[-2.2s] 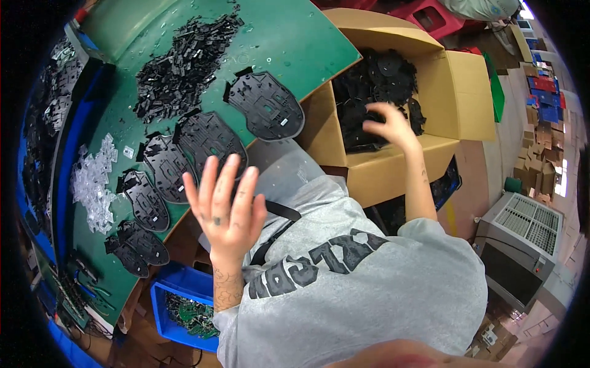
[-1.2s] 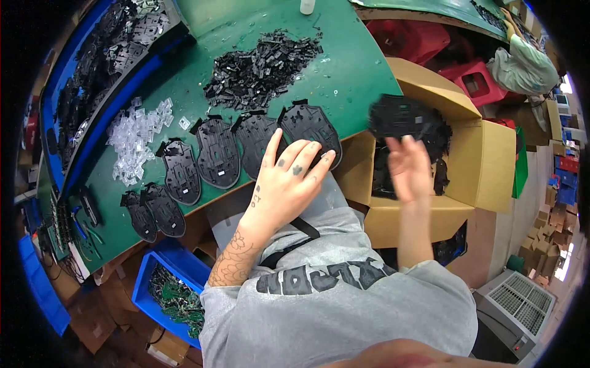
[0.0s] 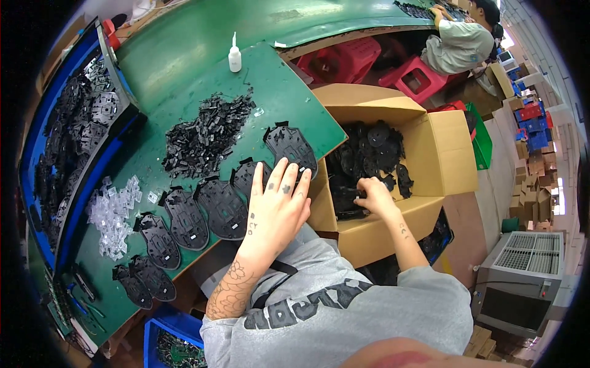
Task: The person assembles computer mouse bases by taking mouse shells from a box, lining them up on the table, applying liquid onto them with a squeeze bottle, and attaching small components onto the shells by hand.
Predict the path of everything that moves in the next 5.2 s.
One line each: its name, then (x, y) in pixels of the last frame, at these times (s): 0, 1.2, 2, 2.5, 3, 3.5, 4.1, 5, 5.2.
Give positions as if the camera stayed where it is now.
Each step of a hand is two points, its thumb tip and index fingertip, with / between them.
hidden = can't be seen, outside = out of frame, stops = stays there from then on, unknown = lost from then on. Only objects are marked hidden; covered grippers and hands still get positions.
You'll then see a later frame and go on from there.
white squeeze bottle: (235, 58) (235, 58) (366, 87) (380, 140) (379, 141) (377, 141) (378, 141) (347, 162) (346, 162)
left hand: (304, 201)/(308, 173) (276, 241)/(281, 230) (271, 238)/(276, 230) (273, 238)/(271, 240) (271, 238)/(269, 241) (272, 241)/(271, 236) (272, 239)/(270, 240) (274, 241)/(273, 236) (274, 240)/(273, 235)
right hand: (359, 199)/(362, 188) (312, 108)/(297, 96) (373, 87)/(362, 80) (375, 134)/(375, 135) (373, 136)/(373, 136) (371, 136)/(373, 136) (371, 135)/(374, 135) (339, 157)/(344, 155) (337, 156)/(343, 154)

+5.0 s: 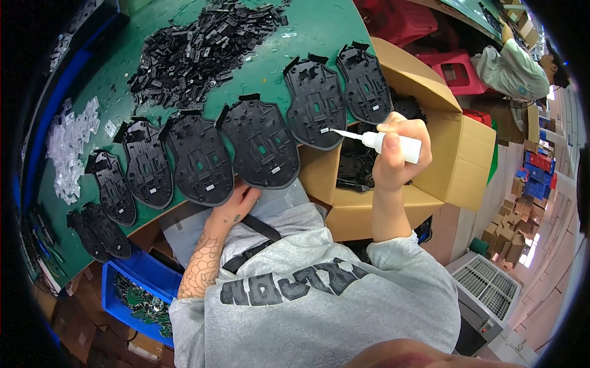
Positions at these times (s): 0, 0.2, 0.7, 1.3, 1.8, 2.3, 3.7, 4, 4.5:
white squeeze bottle: (393, 145) (391, 144) (386, 161) (347, 176) (299, 203) (273, 198) (137, 219) (127, 218) (119, 254)
left hand: (257, 192)/(257, 185) (257, 191)/(257, 184) (257, 189)/(257, 183) (263, 186)/(262, 184) (266, 187)/(269, 175) (267, 188)/(268, 180) (268, 187)/(277, 178) (262, 187)/(272, 172) unknown
right hand: (384, 133)/(389, 132) (382, 131)/(388, 130) (379, 152)/(380, 139) (328, 170)/(339, 154) (276, 199)/(289, 174) (251, 195)/(265, 173) (136, 217)/(131, 191) (127, 213)/(124, 194) (119, 266)/(129, 226)

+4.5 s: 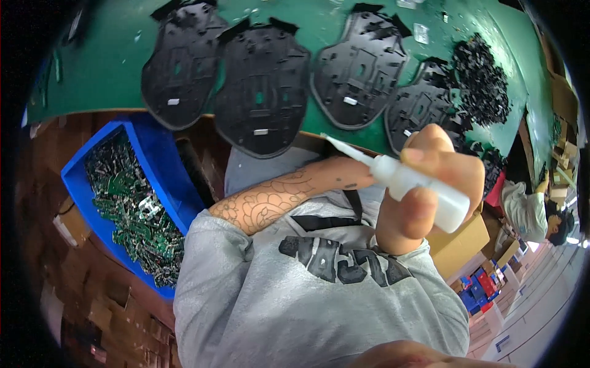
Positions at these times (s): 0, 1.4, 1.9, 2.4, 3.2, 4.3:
black mouse base shell: (183, 66) (183, 66) (183, 66) (183, 66) (177, 60) (522, 236)
white squeeze bottle: (422, 190) (230, 118) (247, 81) hidden (113, 7) (113, 7)
right hand: (407, 206)/(419, 159) (195, 121)/(238, 73) (204, 74)/(255, 34) unknown

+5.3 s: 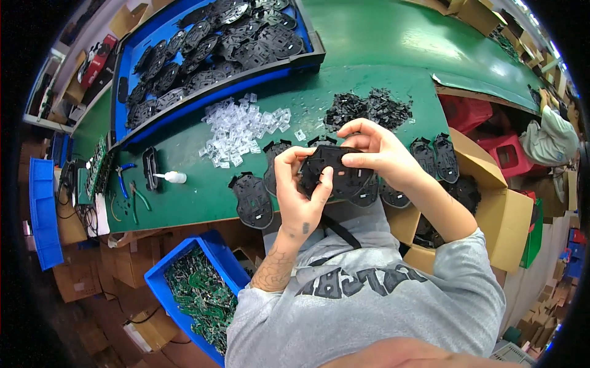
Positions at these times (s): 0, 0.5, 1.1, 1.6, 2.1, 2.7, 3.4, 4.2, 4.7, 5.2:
black mouse base shell: (336, 172) (333, 185) (365, 46) (401, 51) stops
black mouse base shell: (253, 200) (253, 200) (253, 200) (245, 201) (256, 191) (316, 176) (373, 70) (363, 48) (378, 51) (378, 51)
black mouse base shell: (277, 164) (277, 164) (277, 164) (277, 164) (277, 164) (277, 164) (277, 164) (277, 164) (281, 175) (313, 162)
left hand: (331, 171)/(306, 150) (334, 186)/(305, 148) (227, 209)/(214, 195) (233, 195)/(222, 186) (244, 189)/(223, 165) (316, 173)/(292, 152) (287, 169)/(269, 142) (264, 167)/(259, 151) (268, 164)/(261, 145) (286, 149)/(270, 139)
right hand: (347, 159)/(342, 146) (353, 174)/(350, 162) (370, 46)/(380, 48) (360, 92)/(358, 85) (357, 89)/(356, 90) (334, 157)/(336, 147) (375, 63)/(377, 60) (368, 47)/(374, 43) (371, 92)/(378, 89) (334, 154)/(335, 150)

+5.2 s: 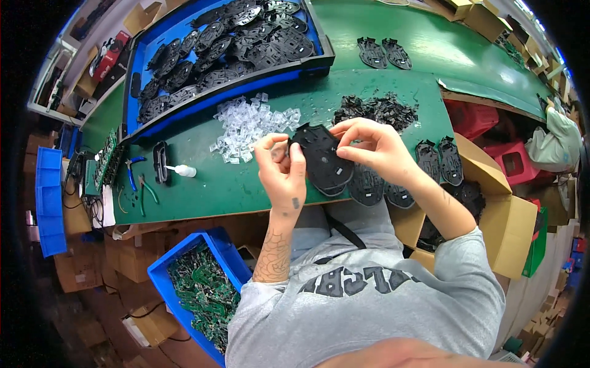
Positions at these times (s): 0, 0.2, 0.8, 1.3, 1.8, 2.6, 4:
black mouse base shell: (323, 158) (327, 163) (373, 51) (357, 51) (394, 54) stops
black mouse base shell: (332, 166) (332, 166) (332, 166) (332, 166) (328, 173) (326, 164) (347, 45)
left hand: (296, 146)/(281, 136) (302, 150)/(288, 138) (325, 159)/(315, 139) (328, 163)/(316, 138) (323, 161)/(316, 148) (312, 153)/(299, 135) (317, 178)/(300, 151)
right hand: (343, 152)/(343, 148) (342, 155)/(342, 145) (373, 46)/(379, 45) (363, 51)/(370, 49) (384, 89)/(380, 84) (379, 104)/(379, 103) (345, 41)/(355, 43)

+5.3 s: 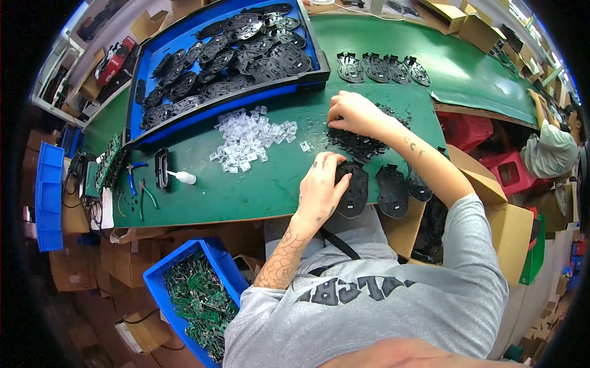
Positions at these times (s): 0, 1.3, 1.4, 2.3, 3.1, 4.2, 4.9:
black mouse base shell: (351, 189) (332, 161) (337, 160) (335, 69) (351, 69) stops
black mouse base shell: (392, 190) (392, 190) (392, 190) (392, 190) (388, 191) (365, 184) (341, 162)
small black plastic component: hidden hidden hidden hidden hidden (390, 97) (350, 157)
left hand: (347, 176)/(341, 159) (323, 152)/(309, 128) (329, 153)/(313, 126) (380, 198)/(387, 185) (377, 185)/(377, 163) (354, 177)/(350, 155) (331, 154)/(320, 134)
right hand: (333, 126)/(332, 122) (347, 159)/(343, 137) (349, 160)/(341, 143) (343, 67)/(352, 66) (379, 107)/(378, 103) (392, 97)/(387, 99) (356, 160)/(355, 152)

